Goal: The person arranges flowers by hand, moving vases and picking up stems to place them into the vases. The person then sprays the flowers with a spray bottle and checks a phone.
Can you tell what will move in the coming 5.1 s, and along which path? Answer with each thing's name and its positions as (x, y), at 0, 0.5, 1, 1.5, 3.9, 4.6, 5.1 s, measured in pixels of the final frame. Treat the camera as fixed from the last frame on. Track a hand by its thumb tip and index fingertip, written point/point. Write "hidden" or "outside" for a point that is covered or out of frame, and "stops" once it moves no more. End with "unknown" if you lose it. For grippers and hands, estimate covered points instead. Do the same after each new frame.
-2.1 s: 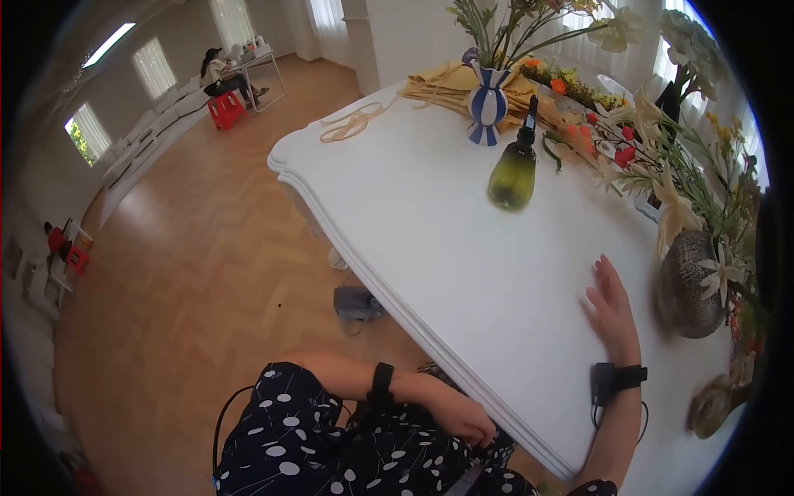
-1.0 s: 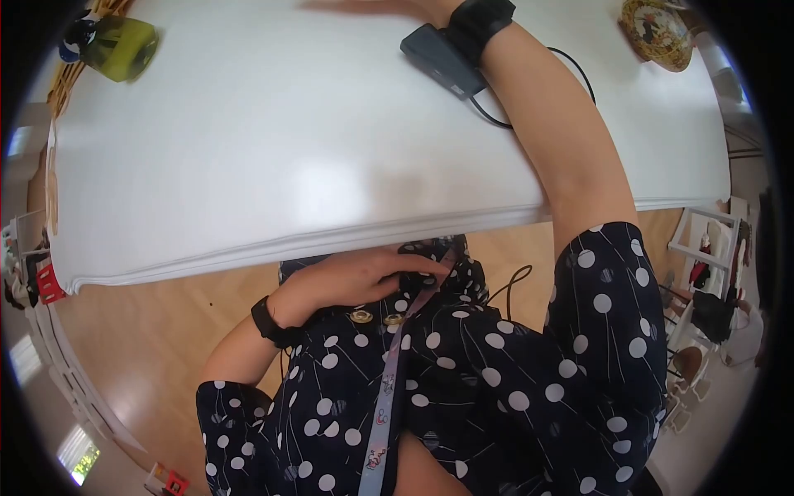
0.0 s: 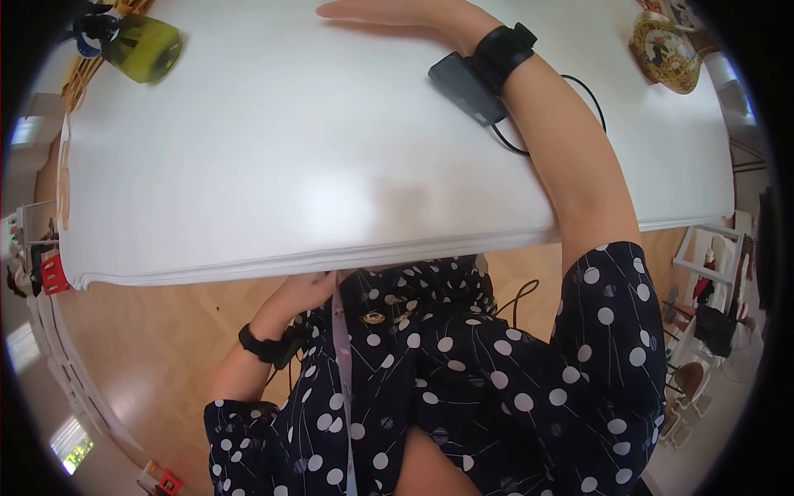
smartphone: hidden (355, 272) (356, 271) (386, 266) (395, 265) stops
left hand: (351, 270)/(359, 265) (235, 310)/(250, 333) (321, 271)/(326, 258) (377, 276)/(370, 236) (385, 280)/(378, 235) stops

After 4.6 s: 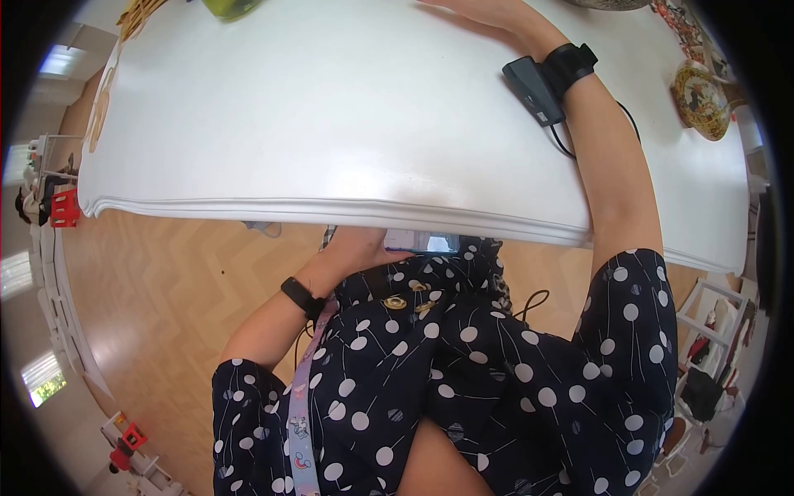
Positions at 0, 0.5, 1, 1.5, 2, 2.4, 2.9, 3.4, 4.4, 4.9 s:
smartphone: (421, 242) (422, 242) (422, 242) (423, 242) (423, 243) (423, 243) (441, 241) hidden hidden hidden
round gray textured vase: (610, 4) (610, 4) (610, 4) (610, 4) (610, 4) (610, 4) (610, 4) (610, 4) (610, 4) outside

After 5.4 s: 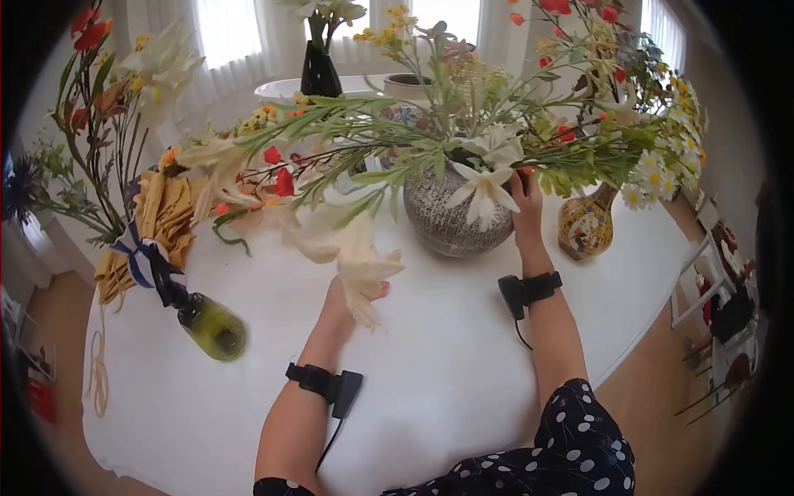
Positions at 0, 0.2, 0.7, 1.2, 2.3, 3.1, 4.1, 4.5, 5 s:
round gray textured vase: (459, 208) (458, 210) (461, 211) (480, 206) (490, 203) stops
large bouquet with white lilies, daisies and red blossoms: (465, 136) (442, 140) (459, 135) (522, 127) (513, 104) (521, 66) (544, 70) (511, 60) (515, 61)
left hand: (367, 268)/(374, 266) (366, 269)/(372, 263) (360, 267)/(365, 261) (395, 189)/(376, 184) (447, 141)/(438, 138) (482, 140)/(470, 125) (525, 117)/(508, 105) (512, 113)/(491, 110) (502, 104)/(485, 97)
right hand: (510, 172)/(508, 173) (512, 171)/(511, 170) (500, 177)/(507, 172) (504, 174)/(507, 165) (504, 153)/(506, 142) (499, 150)/(499, 138) (500, 141)/(492, 129) (483, 151)/(478, 137) (488, 145)/(485, 112)

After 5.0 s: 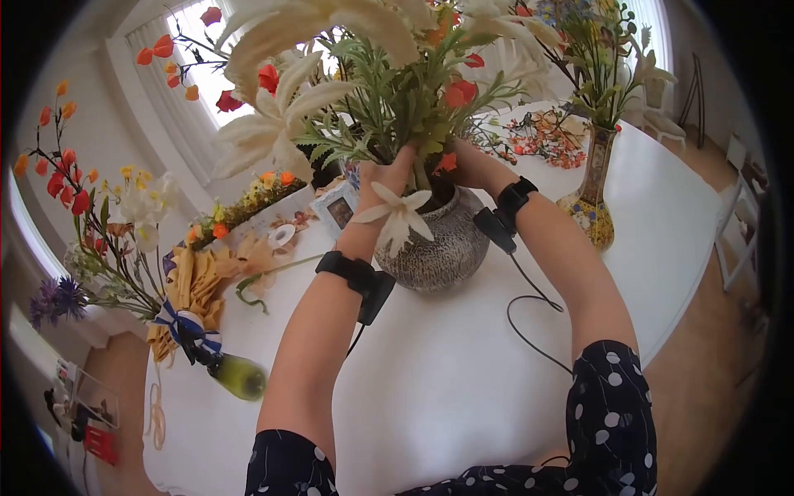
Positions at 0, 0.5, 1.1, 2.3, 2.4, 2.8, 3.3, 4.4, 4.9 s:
large bouquet with white lilies, daisies and red blossoms: (397, 97) (393, 95) (378, 88) (365, 31) (361, 29) (348, 31) (326, 21) outside (287, 4)
left hand: (414, 141)/(405, 135) (421, 150)/(412, 141) (394, 138)/(388, 132) (407, 71)/(406, 61) (399, 72)/(399, 66) (392, 99)/(384, 85) (371, 80)/(366, 65) (335, 37)/(331, 15) (300, 53)/(296, 38)
right hand: (435, 175)/(422, 143) (438, 173)/(422, 158) (431, 119)/(412, 136) (391, 106)/(388, 81) (401, 111)/(392, 86) (447, 91)/(448, 94) (449, 231)/(454, 192) (448, 232)/(453, 198) (577, 111)/(630, 108)

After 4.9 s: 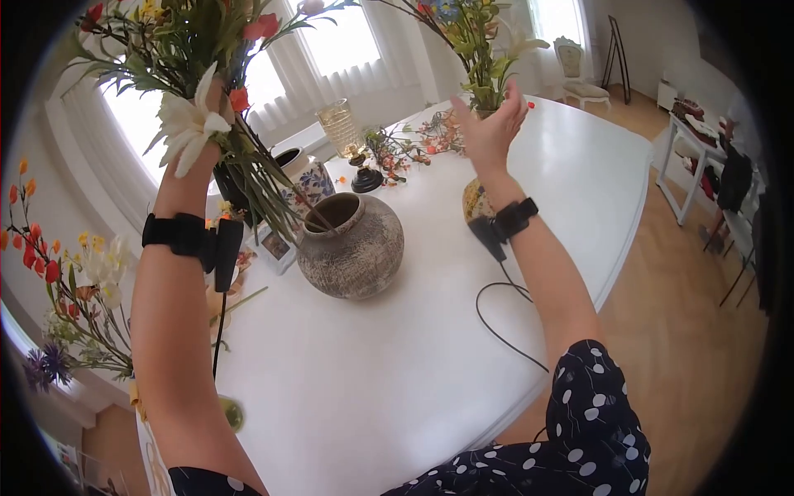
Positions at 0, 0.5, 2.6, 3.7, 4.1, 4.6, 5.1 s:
large bouquet with white lilies, daisies and red blossoms: (192, 68) (195, 89) hidden (171, 483) (166, 466) stops
small bouquet with blue and yellow flowers: (478, 35) (469, 30) (57, 393) (177, 433) (161, 425) stops
left hand: (208, 111)/(205, 97) (223, 100)/(219, 87) unknown
right hand: (452, 103)/(505, 85) (464, 83)/(469, 77) unknown

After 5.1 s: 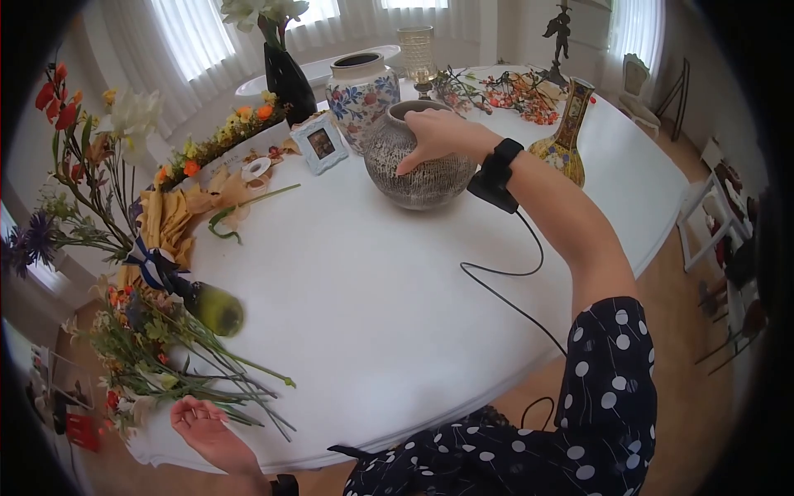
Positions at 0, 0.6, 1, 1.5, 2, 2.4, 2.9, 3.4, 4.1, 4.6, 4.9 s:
round gray textured vase: (418, 157) (475, 128) (482, 116) (476, 111) (472, 99) stops
white vase with blue and red floral pattern: (362, 98) (362, 98) (362, 98) (362, 98) (362, 98) (354, 109) (362, 108) (354, 136) (328, 169) (334, 175) (321, 176)
left hand: (179, 421)/(179, 401) (220, 375)/(221, 347) (237, 350)/(233, 325) (277, 286)/(290, 276) (313, 272)/(337, 269) (312, 276)/(338, 273) (312, 274)/(337, 275) (309, 273)/(335, 273) stops
right hand: (403, 172)/(417, 133) (460, 130)/(473, 102) (471, 115)/(484, 89) (469, 107)/(484, 85) (341, 91)/(333, 56) (348, 100)/(351, 67) (356, 104)/(365, 78) (351, 121)/(356, 89) (323, 163)/(327, 122) (330, 162)/(327, 116) (308, 263)/(298, 241)

